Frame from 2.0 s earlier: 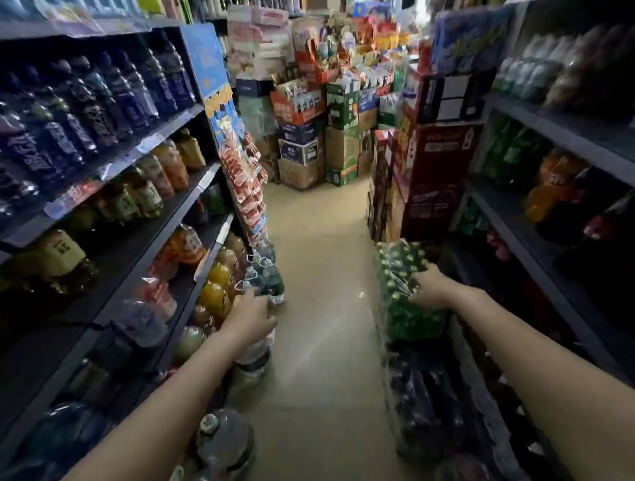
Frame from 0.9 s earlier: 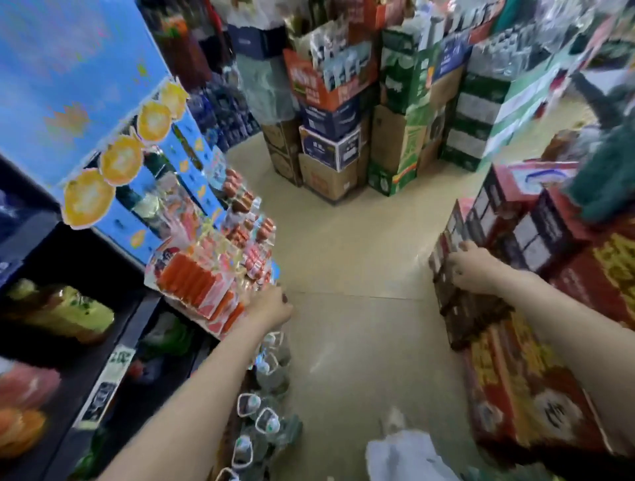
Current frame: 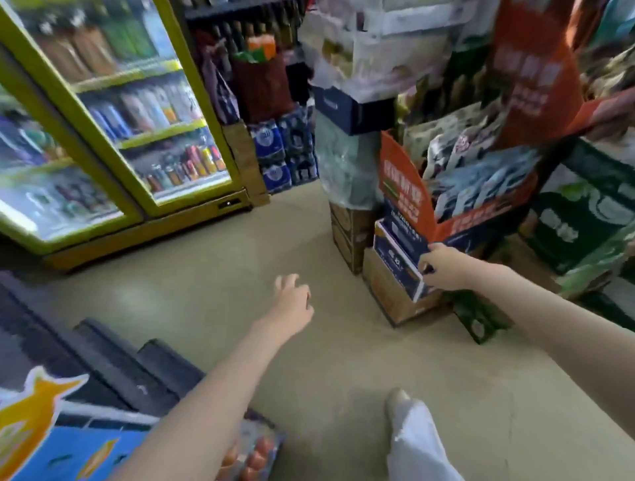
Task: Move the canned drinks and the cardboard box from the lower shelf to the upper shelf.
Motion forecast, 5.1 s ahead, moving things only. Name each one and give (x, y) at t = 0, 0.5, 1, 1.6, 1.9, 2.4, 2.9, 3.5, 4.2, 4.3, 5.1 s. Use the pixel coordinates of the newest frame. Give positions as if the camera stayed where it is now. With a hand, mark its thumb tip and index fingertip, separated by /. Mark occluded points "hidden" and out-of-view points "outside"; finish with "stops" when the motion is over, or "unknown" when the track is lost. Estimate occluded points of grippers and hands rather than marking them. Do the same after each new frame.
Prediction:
blue and purple RIO can: hidden hidden outside outside outside outside outside outside (13, 240) (12, 250) outside
left hand: (307, 301)/(306, 292) (150, 231)/(146, 223) (41, 193)/(26, 195) outside outside outside outside outside (2, 203)/outside (18, 226)/outside (31, 252)/(8, 264)
right hand: (423, 274)/(421, 269) (254, 166)/(245, 165) (103, 105)/(90, 102) outside outside outside outside outside (44, 219)/outside (40, 233)/outside outside

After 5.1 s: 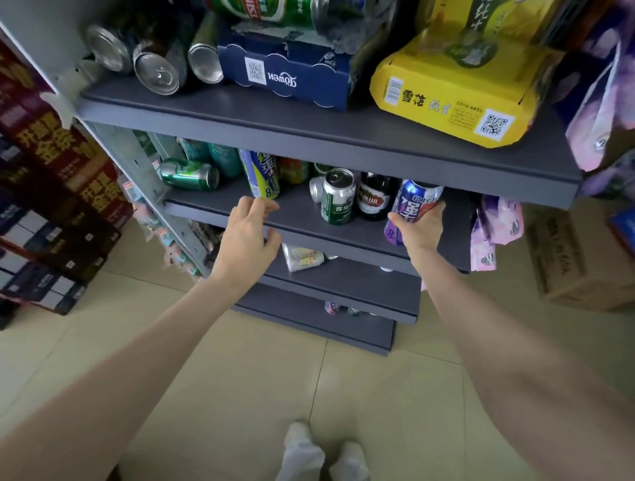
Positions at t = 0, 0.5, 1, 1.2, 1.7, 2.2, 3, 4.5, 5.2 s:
yellow cardboard beer pack: (461, 84) (461, 84) (480, 82) (474, 96) (460, 96) (478, 38) (469, 45) (476, 30) (476, 30)
green and red Tsingtao can: (268, 8) (268, 8) (268, 8) (268, 8) (268, 8) (268, 8) (268, 8) outside (325, 15)
left hand: (269, 225)/(273, 204) (346, 141)/(353, 102) (423, 107)/(398, 67) (413, 117)/(387, 72) (406, 127)/(378, 77) outside (396, 107)/(403, 21) (191, 106)/(195, 51) (200, 113)/(214, 59)
right hand: (387, 215)/(423, 204) (487, 166)/(531, 138) (524, 137)/(555, 103) (544, 134)/(560, 104) (518, 136)/(543, 95) (592, 10)/outside (455, 82)/(573, 15) (261, 17)/outside (333, 68)/(363, 47)

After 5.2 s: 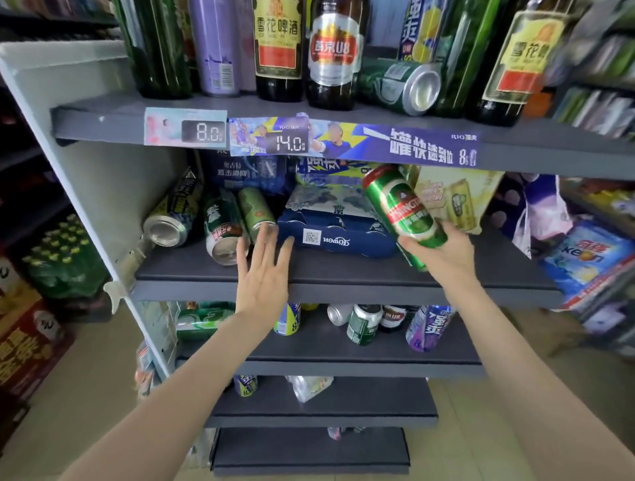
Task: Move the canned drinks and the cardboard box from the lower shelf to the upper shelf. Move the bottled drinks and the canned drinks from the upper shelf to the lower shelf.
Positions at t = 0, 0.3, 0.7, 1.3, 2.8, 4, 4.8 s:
blue and purple RIO can: (429, 327) (429, 327) (429, 327) (429, 327) (610, 50) (543, 61) (564, 50)
green and red Tsingtao can: (405, 215) (478, 227) (438, 210) (437, 218) stops
left hand: (268, 276)/(281, 233) (297, 258)/(310, 218) (289, 271)/(295, 240) (380, 351)/(386, 328) (424, 124)/(404, 131) (514, 71)/(485, 29) (446, 23)/(429, 1)
right hand: (398, 239)/(413, 224) (446, 236)/(465, 234) (408, 225)/(440, 211) (450, 325)/(474, 309) outside (523, 81)/(534, 64) (522, 22)/outside

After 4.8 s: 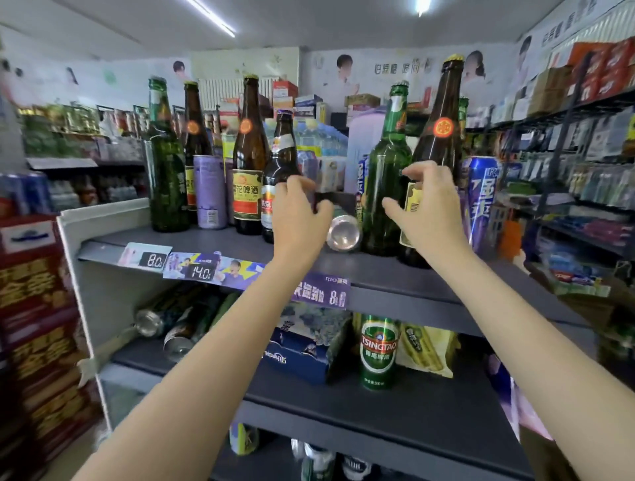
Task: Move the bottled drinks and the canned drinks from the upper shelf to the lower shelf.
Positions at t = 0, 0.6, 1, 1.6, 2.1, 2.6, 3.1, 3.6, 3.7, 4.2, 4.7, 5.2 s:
brown Yanjing U8 beer bottle: (280, 178) (281, 184) (269, 155) (181, 457) outside outside outside outside outside outside hidden hidden
blue and purple RIO can: hidden hidden hidden hidden outside outside outside outside outside outside outside (143, 295)
blue and pink RIO can: hidden hidden hidden hidden outside outside outside outside outside outside outside (314, 278)
left hand: (321, 198)/(311, 185) (168, 234)/(169, 228) (170, 241)/(174, 239) (128, 469)/(133, 450) outside outside outside outside outside outside outside (197, 261)/(188, 236)
right hand: (383, 197)/(403, 170) (254, 184)/(304, 168) (239, 161)/(286, 148) outside/(187, 434) outside outside outside outside outside outside outside (265, 224)/(357, 165)

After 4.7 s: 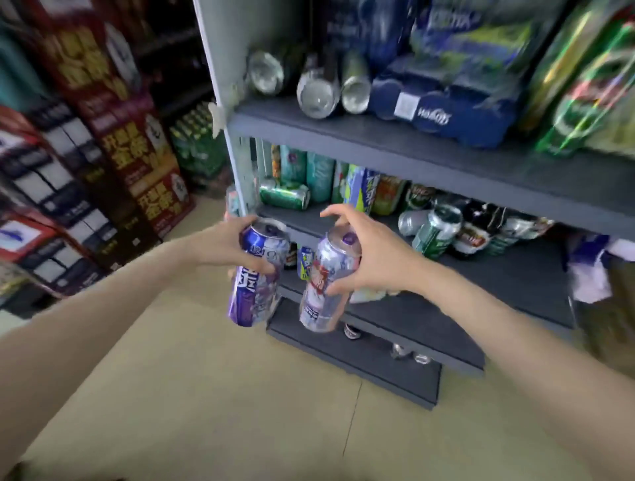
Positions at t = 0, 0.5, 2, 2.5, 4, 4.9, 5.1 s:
blue and purple RIO can: (258, 272) outside outside outside outside outside outside
blue and pink RIO can: (329, 280) hidden outside outside stops
left hand: (276, 273)/(272, 238) outside outside outside outside outside outside

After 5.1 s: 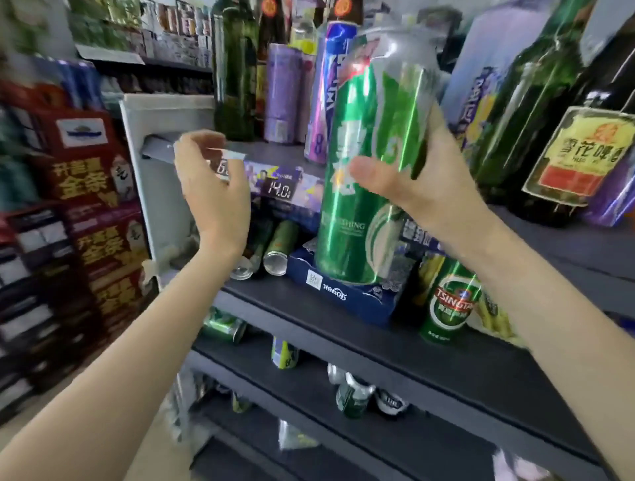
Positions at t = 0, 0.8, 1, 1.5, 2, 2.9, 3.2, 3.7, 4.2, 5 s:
green and red Tsingtao can: (451, 300) (451, 300) (451, 300) (451, 300) (466, 300) (382, 373) (345, 426) (348, 439) (317, 368) (321, 359)
green and silver Snow beer can: (377, 159) (480, 386) (522, 365) (512, 330) (551, 391) (459, 452) (456, 429) (452, 432) stops
brown Yanjing U8 beer bottle: (392, 402) (392, 402) (392, 402) (392, 402) (392, 402) (392, 402) (392, 402) (392, 402) (398, 393) (399, 414)
left hand: (225, 159)/(220, 143) (351, 324)/(355, 305) (381, 331)/(377, 308) (382, 349)/(379, 319) (451, 327)/(421, 292) (409, 403)/(380, 360) (363, 458)/(345, 415) (359, 472)/(348, 427) (331, 390)/(319, 360) (350, 410)/(334, 385)
right hand: (344, 159)/(371, 94) (461, 399)/(476, 340) (496, 362)/(534, 324) (483, 328)/(526, 305) (510, 417)/(551, 360) (429, 465)/(463, 443) (436, 434)/(464, 424) outside/(424, 458) (383, 391)/(421, 382) (374, 407)/(422, 402)

